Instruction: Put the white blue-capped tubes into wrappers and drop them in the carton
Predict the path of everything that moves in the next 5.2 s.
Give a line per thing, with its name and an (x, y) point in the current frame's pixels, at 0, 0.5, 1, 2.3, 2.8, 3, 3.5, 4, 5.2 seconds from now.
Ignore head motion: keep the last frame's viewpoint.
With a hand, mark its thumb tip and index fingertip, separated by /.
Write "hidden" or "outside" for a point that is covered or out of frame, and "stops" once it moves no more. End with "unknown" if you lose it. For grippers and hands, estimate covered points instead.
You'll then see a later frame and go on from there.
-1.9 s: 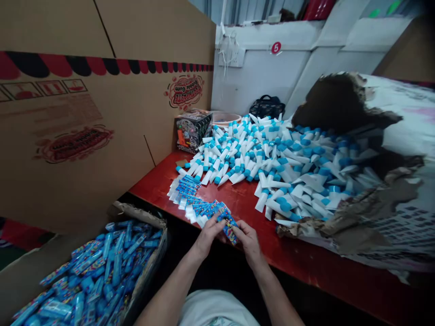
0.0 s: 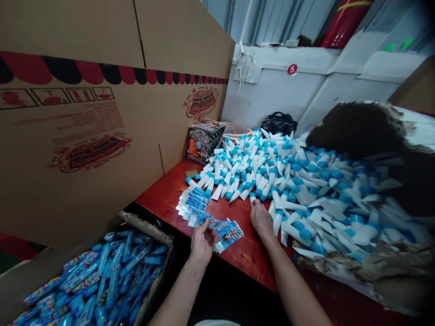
blue printed wrapper: (207, 226) (218, 226) (227, 231) (232, 242) (229, 246) (225, 251) (227, 275) (147, 254) hidden
white tube with blue cap: (254, 203) (249, 241) (254, 249) (232, 242) (228, 245) (224, 248) (228, 272) (148, 250) hidden
left hand: (210, 217)/(210, 227) (221, 222)/(220, 230) (225, 226)/(223, 231) (233, 234)/(236, 235) (226, 235)/(227, 234) (230, 245)/(231, 240) (234, 269)/(237, 276) (158, 246)/(155, 239) (230, 287)/(230, 279)
right hand: (255, 207)/(253, 203) (262, 251)/(259, 242) (268, 263)/(262, 253) (242, 251)/(241, 263) (236, 255)/(237, 266) (246, 249)/(240, 248) (234, 255)/(227, 249) (231, 236)/(236, 232) (240, 251)/(236, 238)

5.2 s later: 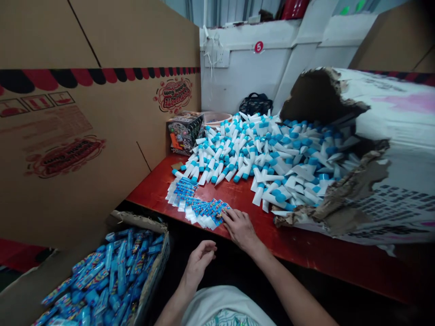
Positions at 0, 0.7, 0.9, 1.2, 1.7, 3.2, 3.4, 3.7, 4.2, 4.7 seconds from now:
blue printed wrapper: hidden (235, 223) (236, 228) (236, 232) (239, 227) (205, 196) (196, 194) (194, 199) (193, 206) (205, 206)
white tube with blue cap: hidden hidden hidden hidden hidden (216, 176) (219, 174) (221, 178) (223, 193) (222, 217)
left hand: (215, 251)/(216, 246) (218, 253)/(220, 249) (219, 254)/(220, 250) (219, 256)/(221, 251) (225, 236)/(225, 227) (199, 189)/(200, 198) (192, 189)/(195, 202) (192, 192)/(193, 194) (190, 195)/(192, 201) (201, 197)/(203, 201)
right hand: (225, 223)/(221, 214) (239, 241)/(235, 230) (241, 243)/(234, 235) (242, 243)/(235, 239) (248, 219)/(247, 222) (214, 186)/(213, 197) (215, 181)/(218, 177) (217, 183)/(219, 181) (223, 196)/(224, 190) (230, 226)/(224, 218)

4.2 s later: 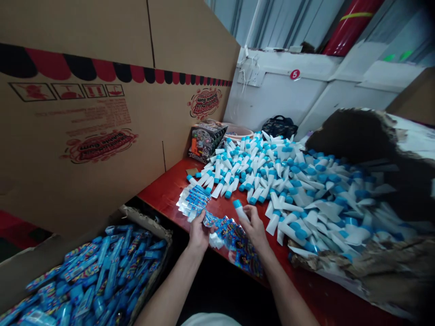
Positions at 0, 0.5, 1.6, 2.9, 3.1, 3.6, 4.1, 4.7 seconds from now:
blue printed wrapper: (208, 220) (221, 224) (230, 219) (232, 234) (230, 232) (207, 228) hidden hidden
white tube with blue cap: (242, 214) (243, 244) (246, 240) (237, 239) (233, 234) (209, 228) hidden hidden
left hand: (207, 208)/(207, 215) (220, 214)/(220, 218) (233, 222)/(239, 225) (231, 223)/(234, 225) (235, 227)/(237, 230) (211, 228)/(208, 218) unknown
right hand: (241, 216)/(242, 210) (248, 254)/(242, 244) (247, 247)/(243, 237) (242, 249)/(243, 256) (236, 246)/(238, 256) (253, 250)/(250, 254) (257, 261)/(258, 258) (260, 258)/(256, 259)

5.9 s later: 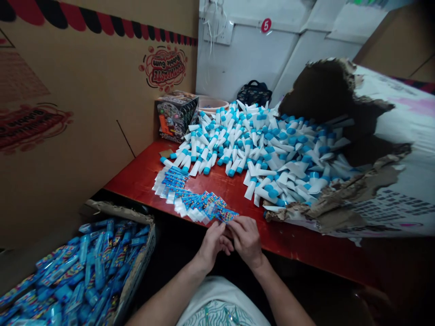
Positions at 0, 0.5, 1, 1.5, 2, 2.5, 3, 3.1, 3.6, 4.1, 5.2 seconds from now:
blue printed wrapper: (227, 219) (220, 214) (203, 197) (183, 190) (192, 193) (199, 198) (196, 200) (196, 200) (197, 201) (197, 201) (204, 191)
white tube with blue cap: hidden hidden hidden (207, 180) (216, 194) (219, 209) (215, 209) stops
left hand: (225, 225)/(228, 230) (219, 209)/(220, 212) (197, 185)/(199, 194) (177, 183)/(181, 190) (186, 186)/(191, 192) (195, 191)/(197, 196) (192, 193)/(195, 198) (192, 193)/(194, 198) (192, 193)/(193, 198) (194, 193)/(196, 198) (207, 200)/(214, 197)
right hand: (232, 227)/(226, 224) (223, 215)/(223, 220) (207, 185)/(204, 195) (205, 180)/(205, 178) (212, 195)/(210, 183) (219, 211)/(213, 194) (215, 213)/(209, 196) (214, 213)/(208, 196) (215, 213)/(210, 196) (215, 217)/(207, 198) (214, 215)/(212, 196)

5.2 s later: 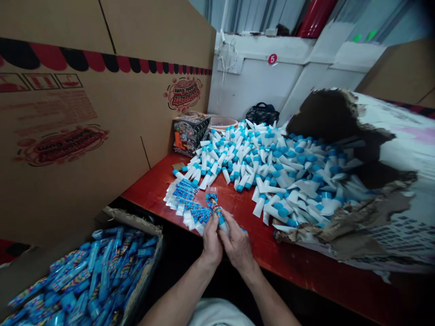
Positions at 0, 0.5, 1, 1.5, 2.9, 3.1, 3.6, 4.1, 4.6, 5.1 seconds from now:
blue printed wrapper: (214, 205) (215, 200) (215, 198) (215, 200) (213, 202) (213, 201) (208, 205) (213, 216) (212, 218) (211, 221)
white tube with blue cap: (224, 227) (227, 223) (223, 218) (226, 222) (224, 224) (224, 224) (219, 218) (220, 231) (218, 224) (211, 220)
left hand: (217, 214)/(223, 211) (214, 206)/(223, 206) (218, 209)/(226, 209) (217, 207)/(222, 203) (216, 207)/(228, 211) (217, 208)/(229, 212) (210, 209)/(219, 207) (219, 219)/(228, 218) (207, 209)/(216, 213) (208, 210)/(211, 208)
right hand: (223, 229)/(222, 210) (223, 223)/(221, 209) (222, 222)/(225, 202) (227, 229)/(224, 220) (226, 222)/(223, 228) (224, 220)/(222, 227) (218, 221)/(216, 218) (221, 224)/(221, 234) (226, 229)/(227, 239) (220, 231)/(221, 238)

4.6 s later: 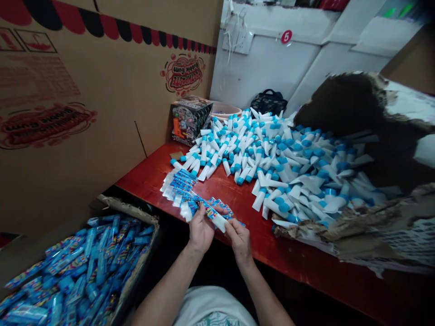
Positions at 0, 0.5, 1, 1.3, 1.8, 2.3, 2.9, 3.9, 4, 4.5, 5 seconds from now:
blue printed wrapper: (209, 212) (209, 214) (211, 217) (203, 216) (197, 228) (198, 229) hidden hidden hidden hidden hidden
white tube with blue cap: (216, 218) (208, 213) (209, 215) (202, 214) (196, 225) (197, 226) hidden hidden hidden hidden hidden
blue printed wrapper: hidden hidden hidden (234, 227) (234, 227) (234, 227) (225, 222) (221, 208) (215, 204) (182, 194) (183, 196)
white tube with blue cap: (226, 168) (226, 168) (226, 168) (226, 168) (226, 168) (226, 168) (226, 168) (226, 168) (226, 168) (215, 170) (221, 188)
left hand: (204, 203)/(215, 206) (206, 203)/(209, 201) (208, 205)/(209, 204) (201, 203)/(201, 201) (196, 218)/(195, 209) (198, 219)/(197, 215) (137, 220)/(127, 214) (224, 206)/(224, 214) (216, 200)/(216, 208) (181, 189)/(183, 194) (182, 189)/(185, 199)
right hand: (224, 223)/(224, 233) (217, 225)/(218, 232) (220, 222)/(218, 221) (215, 229)/(216, 235) (205, 234)/(201, 239) (205, 238)/(201, 241) (230, 223)/(231, 222) (227, 210)/(224, 219) (220, 204)/(218, 216) (211, 174)/(211, 172) (224, 190)/(224, 189)

